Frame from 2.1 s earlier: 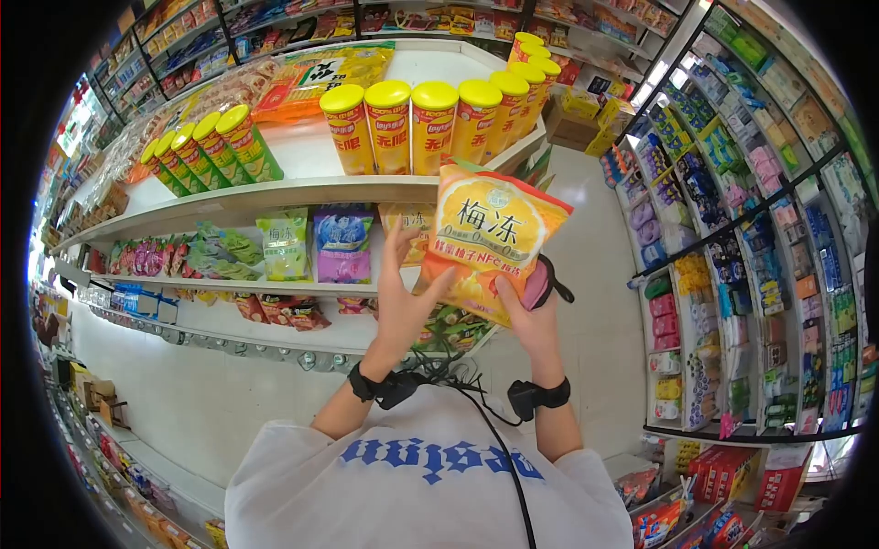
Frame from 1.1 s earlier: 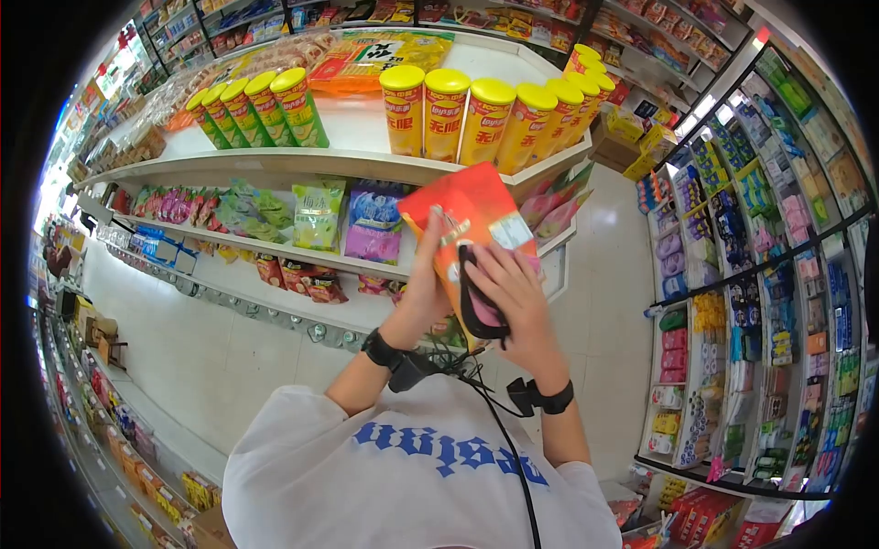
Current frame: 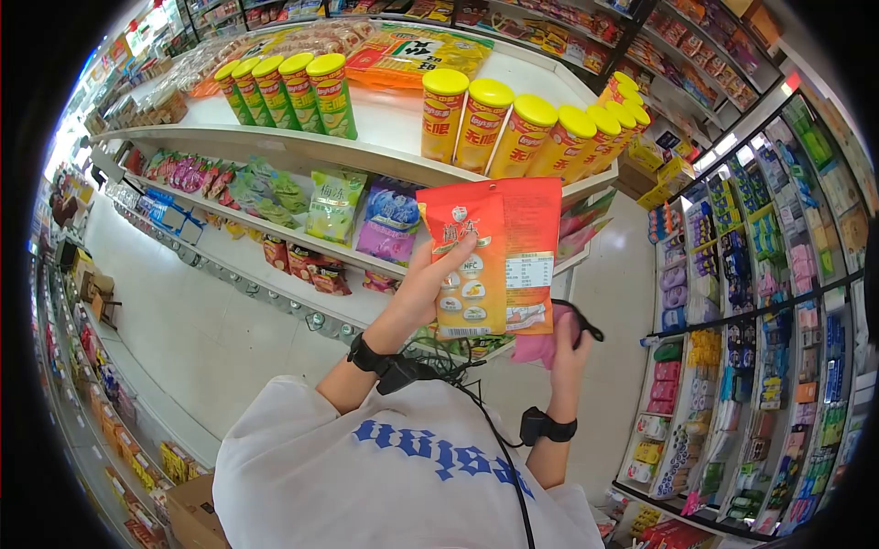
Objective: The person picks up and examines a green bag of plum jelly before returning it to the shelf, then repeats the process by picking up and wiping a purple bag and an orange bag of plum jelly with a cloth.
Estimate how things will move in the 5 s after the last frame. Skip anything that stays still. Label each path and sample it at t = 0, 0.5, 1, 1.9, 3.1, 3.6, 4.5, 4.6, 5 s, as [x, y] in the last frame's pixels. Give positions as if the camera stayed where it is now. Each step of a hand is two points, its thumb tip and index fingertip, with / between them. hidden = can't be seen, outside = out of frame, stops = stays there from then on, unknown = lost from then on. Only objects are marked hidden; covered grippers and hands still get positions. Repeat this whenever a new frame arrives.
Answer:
orange plum jelly bag: [492, 258] [512, 273] [515, 280] [531, 309] [502, 275] [522, 274] [473, 246] [461, 235] [404, 233]
pink cloth with black trim: [549, 335] [560, 317] [569, 321] [596, 296] [593, 299] [491, 277] [520, 273] [499, 278] [494, 283]
left hand: [469, 238]/[479, 231] [480, 250]/[491, 260] [490, 246]/[506, 257] [521, 280]/[519, 307] [503, 294]/[504, 267] [504, 316]/[511, 277] [474, 250]/[475, 237] [456, 244]/[455, 231] [376, 256]/[370, 235]
right hand: [563, 315]/[561, 312] [534, 310]/[537, 301] [536, 312]/[546, 301] [605, 294]/[598, 289] [615, 298]/[599, 294] [486, 297]/[489, 245] [499, 312]/[520, 249] [484, 328]/[480, 268] [495, 282]/[491, 269]

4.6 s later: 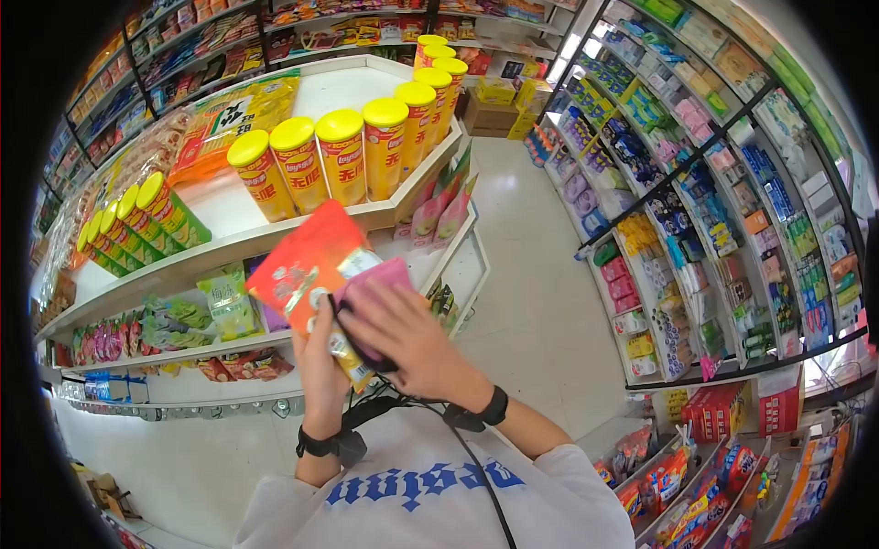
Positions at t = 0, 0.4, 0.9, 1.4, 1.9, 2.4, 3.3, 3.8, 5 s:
orange plum jelly bag: [323, 288] [276, 315] [284, 330] [414, 330] [370, 338] [256, 373] [240, 346] [285, 359] [402, 388]
pink cloth with black trim: [374, 309] [380, 311] [361, 387] [437, 386] [431, 396] [364, 403] [342, 342] [365, 344] [407, 420]
left hand: [321, 300]/[317, 286] [263, 352]/[252, 333] [256, 356]/[260, 340] [391, 348]/[362, 341] [337, 371]/[329, 348] [255, 401]/[252, 365] [251, 366]/[256, 349] [289, 381]/[286, 354] [357, 406]/[371, 373]
right hand: [390, 359]/[348, 313] [376, 311]/[371, 298] [358, 362]/[335, 373] [442, 397]/[421, 385] [426, 403]/[417, 399] [351, 415]/[342, 401] [331, 316]/[330, 314] [343, 374]/[342, 345] [419, 439]/[389, 410]

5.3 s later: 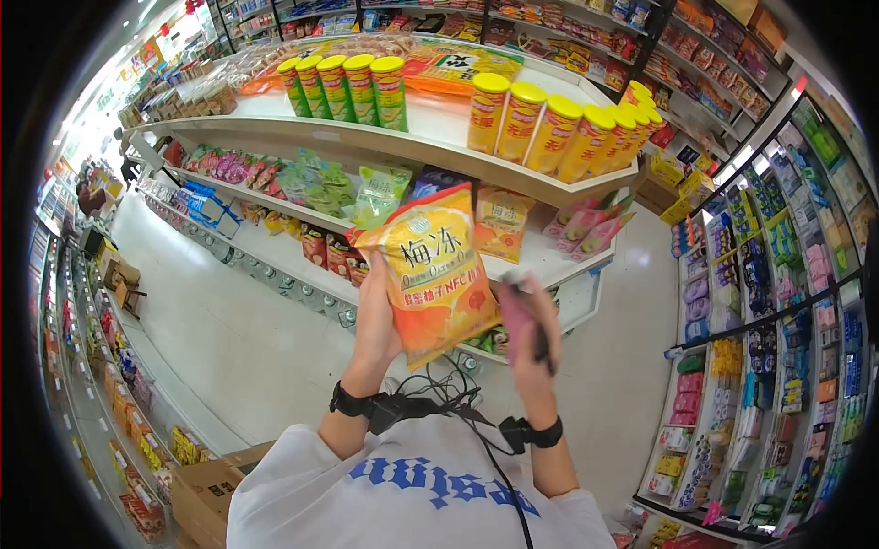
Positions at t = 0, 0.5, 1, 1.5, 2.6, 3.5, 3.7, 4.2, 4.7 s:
orange plum jelly bag: [434, 276] [336, 277] [337, 265] [419, 249] [227, 115] [262, 105] stops
pink cloth with black trim: [523, 324] [382, 324] [409, 271] [480, 245] [354, 218] [361, 236] [375, 246] [523, 329] [570, 358]
left hand: [377, 254]/[408, 240] [282, 253]/[310, 247] [315, 279]/[322, 252] [374, 295]/[383, 269] [220, 143]/[218, 136] [270, 149]/[275, 155] [330, 191]/[334, 199] [478, 217]/[480, 222] [497, 213]/[490, 212]
right hand: [510, 318]/[510, 290] [358, 307]/[385, 308] [403, 264]/[404, 268] [451, 230]/[459, 223] [362, 204]/[362, 210] [372, 225]/[366, 234] [388, 235]/[383, 242] [537, 322]/[539, 317] [584, 353]/[581, 348]

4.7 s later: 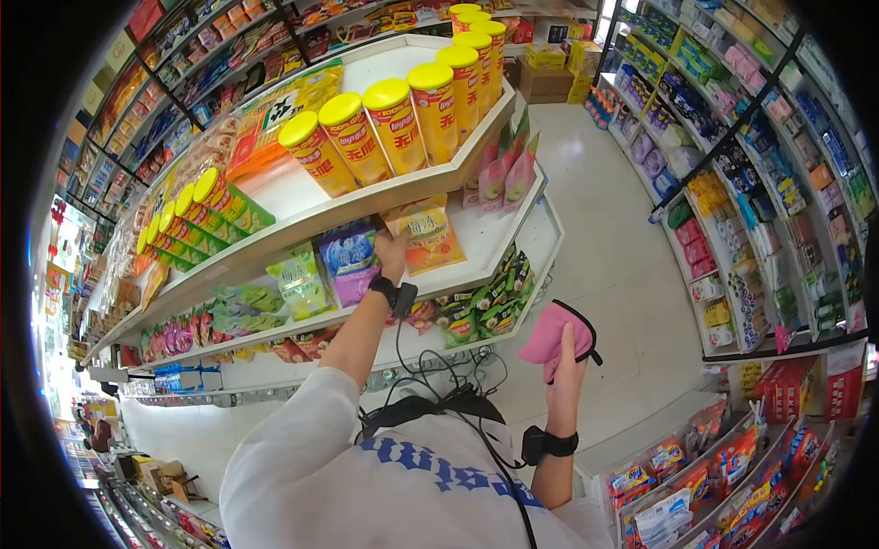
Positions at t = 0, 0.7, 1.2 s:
pink cloth with black trim: [558, 338] [470, 341] [340, 382]
orange plum jelly bag: [426, 236] [395, 305] [299, 300]
left hand: [406, 226]/[400, 230] [348, 298]/[357, 276] [303, 335]/[309, 297]
right hand: [569, 327]/[564, 318] [457, 330]/[455, 321] [351, 376]/[329, 358]

